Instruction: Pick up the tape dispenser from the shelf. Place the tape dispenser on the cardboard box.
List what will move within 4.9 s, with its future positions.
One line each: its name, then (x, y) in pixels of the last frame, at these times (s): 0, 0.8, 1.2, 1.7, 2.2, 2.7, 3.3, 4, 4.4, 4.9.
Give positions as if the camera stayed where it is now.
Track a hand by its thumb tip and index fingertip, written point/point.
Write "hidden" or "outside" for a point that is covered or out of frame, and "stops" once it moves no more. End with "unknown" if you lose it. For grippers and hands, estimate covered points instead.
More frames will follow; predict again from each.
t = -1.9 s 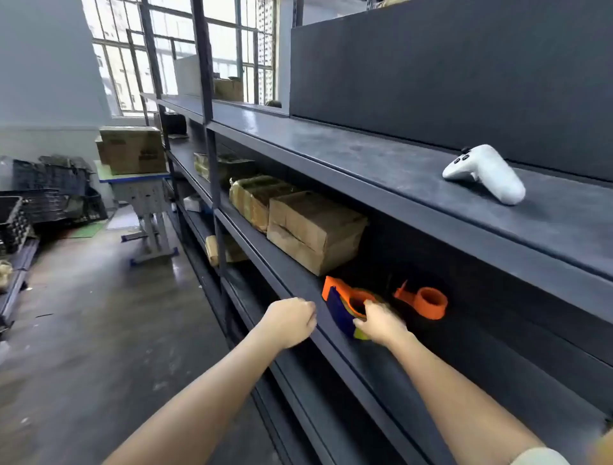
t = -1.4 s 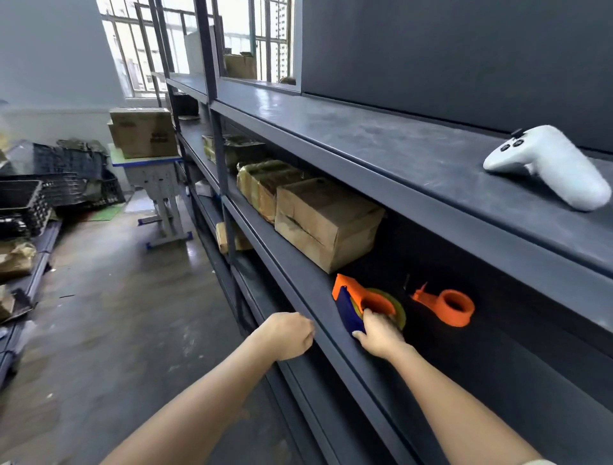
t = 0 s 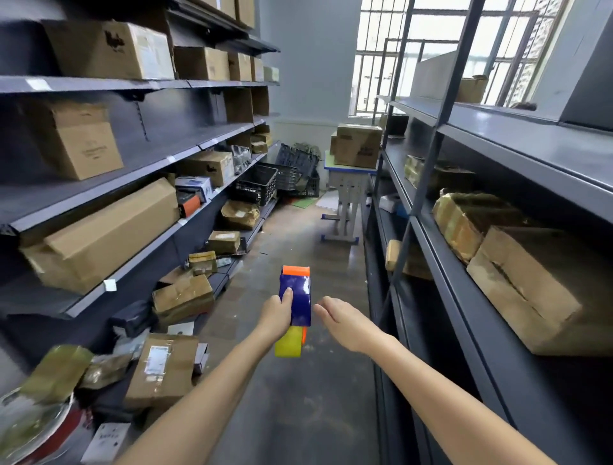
orange and blue tape dispenser: (294, 309) (298, 219) (305, 193) (305, 167) (305, 140) (301, 132) (317, 124) (338, 119) (346, 122) (347, 123)
left hand: (288, 288)/(295, 311) (292, 208)/(295, 222) (300, 187)/(303, 197) (301, 161)/(303, 170) (303, 135)/(303, 140) (298, 127)/(299, 134) (317, 121)/(317, 125) (342, 118)/(342, 122) (351, 122)/(349, 126) (353, 122)/(351, 129)
right hand: (316, 303)/(327, 321) (307, 210)/(307, 213) (311, 183)/(312, 185) (308, 160)/(309, 162) (308, 135)/(309, 136) (304, 128)/(304, 129) (320, 121)/(321, 123) (343, 121)/(343, 123) (352, 123)/(349, 126) (353, 124)/(353, 125)

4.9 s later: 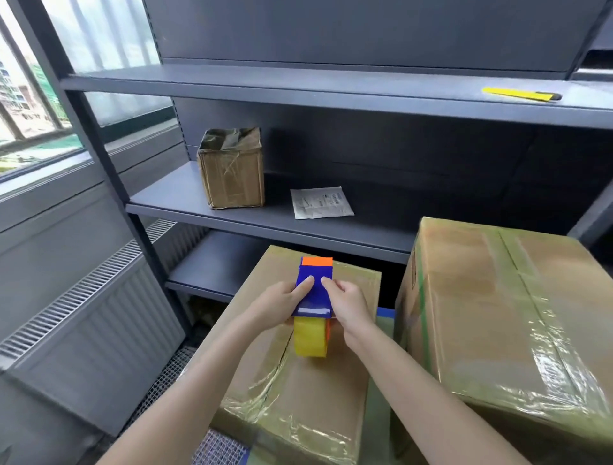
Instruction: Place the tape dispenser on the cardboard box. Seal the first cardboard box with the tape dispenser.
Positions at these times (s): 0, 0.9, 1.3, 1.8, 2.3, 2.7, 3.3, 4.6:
orange and blue tape dispenser: (313, 305) (283, 289) (271, 294) stops
medium flat cardboard box with red stripe: (292, 355) (292, 355) (293, 349) (280, 345) (290, 338) (306, 342) (346, 358) (371, 351)
left hand: (313, 275)/(308, 301) (253, 313)/(246, 291) (257, 320)/(235, 297) (238, 328)/(213, 318) (228, 368)/(236, 331) (250, 383)/(253, 337) (295, 378)/(289, 347) (409, 449)/(413, 414)
right hand: (320, 278)/(314, 282) (269, 297)/(276, 279) (342, 307)/(364, 305) (341, 301)/(348, 291) (333, 286)/(333, 275) (342, 297)/(361, 278) (380, 310)/(397, 299) (369, 296)/(369, 277)

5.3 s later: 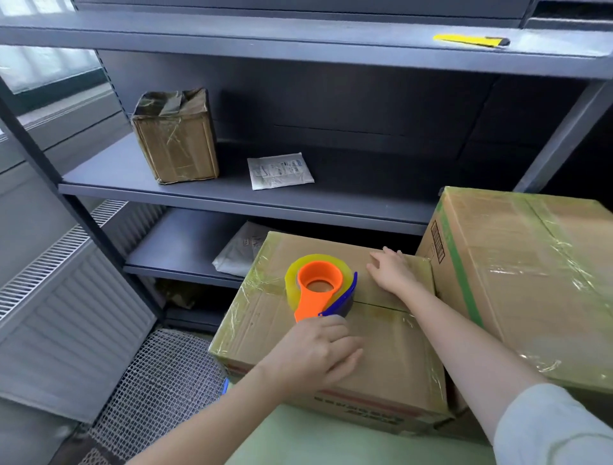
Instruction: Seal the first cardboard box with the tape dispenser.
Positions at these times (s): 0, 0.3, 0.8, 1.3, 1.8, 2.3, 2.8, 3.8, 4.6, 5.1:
orange and blue tape dispenser: (321, 292) (321, 292) (321, 292) (321, 292) (321, 292) (271, 305) (283, 287) (277, 275) (273, 275) (267, 272)
medium flat cardboard box with red stripe: (335, 326) (300, 330) stops
left hand: (358, 342)/(358, 340) (277, 274)/(282, 266) (258, 298)/(263, 287) (227, 309)/(230, 295) (243, 327)/(247, 320) (237, 328)/(252, 325) (237, 291)/(249, 290) (224, 254)/(231, 268) (233, 261)/(239, 268) (209, 254)/(212, 265)
right hand: (367, 262)/(370, 249) (372, 271)/(387, 255) (369, 278)/(375, 258) (345, 275)/(351, 254) (307, 277)/(307, 269) (275, 275)/(289, 303) (265, 228)/(290, 264) (273, 285)/(271, 234) (273, 279)/(261, 222) (263, 263)/(238, 213)

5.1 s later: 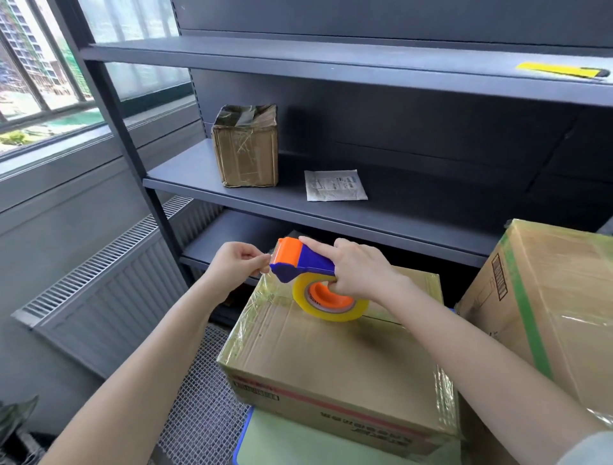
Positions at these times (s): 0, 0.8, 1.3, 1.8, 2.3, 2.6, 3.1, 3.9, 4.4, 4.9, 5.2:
orange and blue tape dispenser: (319, 280) (311, 286) (299, 278) (327, 281) (319, 283) (317, 285) (316, 284) (307, 285) (306, 289) (348, 293) (357, 303)
left hand: (268, 255)/(270, 266) (252, 251)/(251, 264) (237, 243)/(235, 256) (243, 252)/(241, 263) (244, 265)/(243, 275) (245, 272)/(243, 281) (259, 286)/(251, 295) (256, 276)/(245, 291) (253, 276)/(243, 293) (254, 277)/(246, 295) (255, 277)/(255, 296)
right hand: (317, 271)/(301, 221) (310, 271)/(283, 237) (302, 270)/(276, 231) (321, 273)/(295, 239) (311, 274)/(288, 250) (308, 276)/(284, 255) (306, 275)/(281, 251) (300, 270)/(273, 246) (302, 278)/(277, 255) (329, 294)/(313, 273) (342, 298)/(318, 275)

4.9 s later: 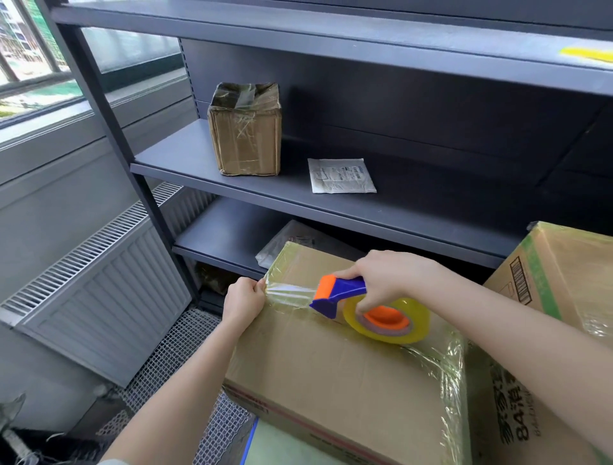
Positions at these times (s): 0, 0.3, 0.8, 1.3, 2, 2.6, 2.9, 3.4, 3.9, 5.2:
orange and blue tape dispenser: (371, 307) (379, 318) (374, 319) (351, 304) (366, 312) (408, 324) (403, 321) (367, 321) (380, 330) (404, 340)
medium flat cardboard box with red stripe: (350, 357) (351, 360) (352, 362) (330, 349) (330, 357) (339, 357) (337, 356) (296, 351) (299, 362) (277, 352)
left hand: (259, 279)/(252, 300) (261, 279)/(261, 300) (326, 335)/(312, 292) (313, 332)/(287, 308) (314, 343)/(293, 287) (368, 355)/(342, 293) (370, 358)/(346, 294) (332, 353)/(314, 297) (336, 362)/(318, 296) (354, 376)/(331, 301)
right hand: (348, 305)/(327, 280) (362, 310)/(334, 282) (346, 315)/(327, 284) (342, 291)/(316, 260) (360, 294)/(322, 265) (399, 306)/(361, 275) (391, 302)/(360, 271) (355, 297)/(321, 270) (375, 318)/(336, 285) (399, 325)/(362, 291)

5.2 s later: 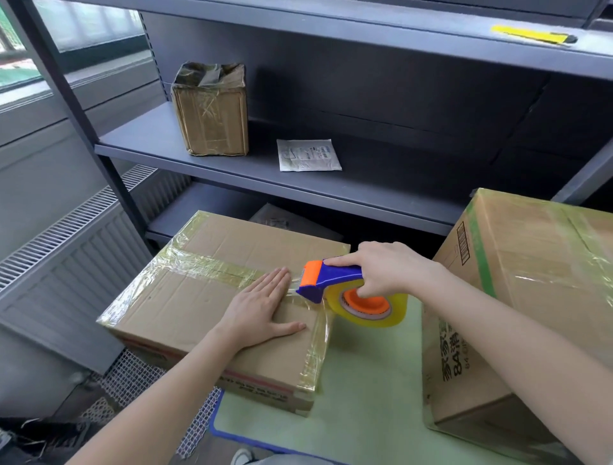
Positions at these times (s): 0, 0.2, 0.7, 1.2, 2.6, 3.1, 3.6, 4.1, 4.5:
orange and blue tape dispenser: (352, 291) (388, 303) (385, 312) (401, 329) (391, 305) (372, 251) (307, 263) (308, 271) (309, 274)
medium flat cardboard box with red stripe: (235, 305) (235, 304) (234, 301) (234, 301) (232, 297) (281, 312) (287, 318) stops
left hand: (307, 324)/(291, 265) (307, 325)/(291, 265) (333, 332)/(316, 274) (322, 333)/(312, 277) (320, 298)/(317, 266) (370, 310)/(379, 279) (232, 272)/(223, 251) (237, 276)/(228, 253) (236, 275)/(231, 253)
right hand: (348, 279)/(315, 250) (382, 294)/(353, 258) (382, 301)/(353, 266) (394, 318)/(362, 285) (384, 289)/(377, 266) (376, 257)/(381, 216) (307, 278)/(285, 250) (289, 317)/(277, 280) (229, 370)/(251, 339)

